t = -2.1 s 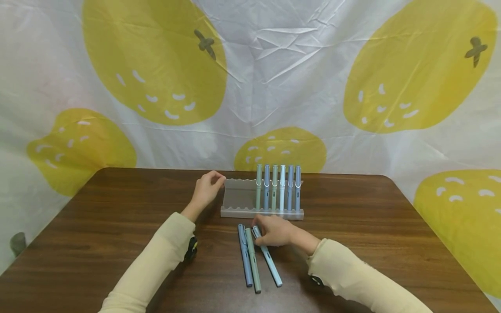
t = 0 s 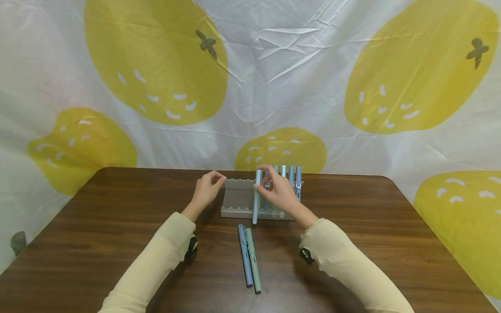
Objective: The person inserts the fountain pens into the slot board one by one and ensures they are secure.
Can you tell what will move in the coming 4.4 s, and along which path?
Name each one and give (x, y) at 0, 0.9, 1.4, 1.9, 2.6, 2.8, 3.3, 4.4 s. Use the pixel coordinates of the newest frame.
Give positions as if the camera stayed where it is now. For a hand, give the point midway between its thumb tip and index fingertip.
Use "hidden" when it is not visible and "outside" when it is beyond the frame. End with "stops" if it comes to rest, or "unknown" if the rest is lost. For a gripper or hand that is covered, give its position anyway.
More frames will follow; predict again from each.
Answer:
light blue fountain pen: (257, 197) (253, 184) (252, 188) stops
right hand: (258, 176) (256, 165) (254, 170) (254, 172) (254, 171) (254, 171) (254, 170) (259, 180)

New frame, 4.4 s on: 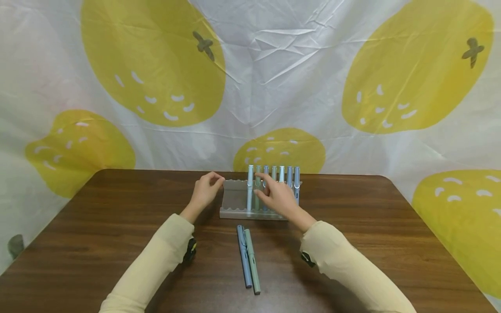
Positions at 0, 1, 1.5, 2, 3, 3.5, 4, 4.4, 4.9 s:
green fountain pen: (253, 261) (253, 261) (253, 261) (254, 261) (266, 257) (260, 234) (254, 214) (249, 199) (247, 189)
right hand: (257, 181) (258, 214) (250, 227) (248, 233) (256, 228) (257, 206) (256, 189) (252, 177) (251, 168)

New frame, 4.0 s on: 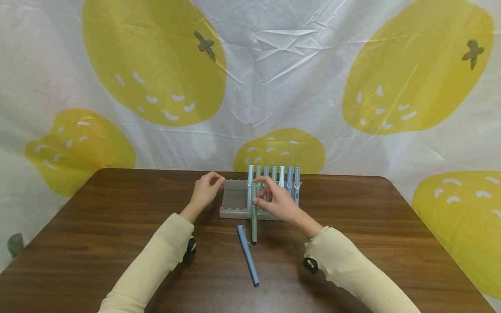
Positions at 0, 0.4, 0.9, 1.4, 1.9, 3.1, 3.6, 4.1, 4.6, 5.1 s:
green fountain pen: (254, 214) (249, 199) (247, 189) (245, 186) stops
right hand: (256, 189) (253, 177) (251, 168) (249, 167) (248, 172) (247, 171) (247, 171) (247, 171) (248, 178) (248, 201)

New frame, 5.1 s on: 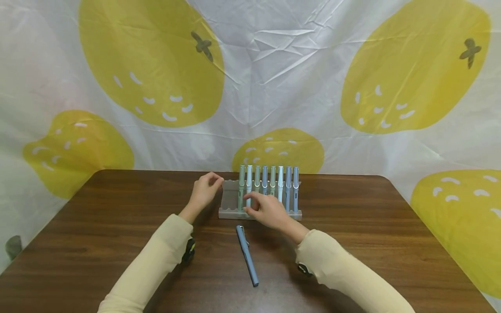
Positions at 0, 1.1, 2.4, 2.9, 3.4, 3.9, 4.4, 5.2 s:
darker blue fountain pen: (247, 256) (247, 256) (249, 261) (251, 257) (253, 250) (250, 237) (245, 220) (239, 189)
right hand: (247, 201) (242, 224) (238, 232) (240, 229) (242, 220) (244, 206) (244, 190) (243, 167)

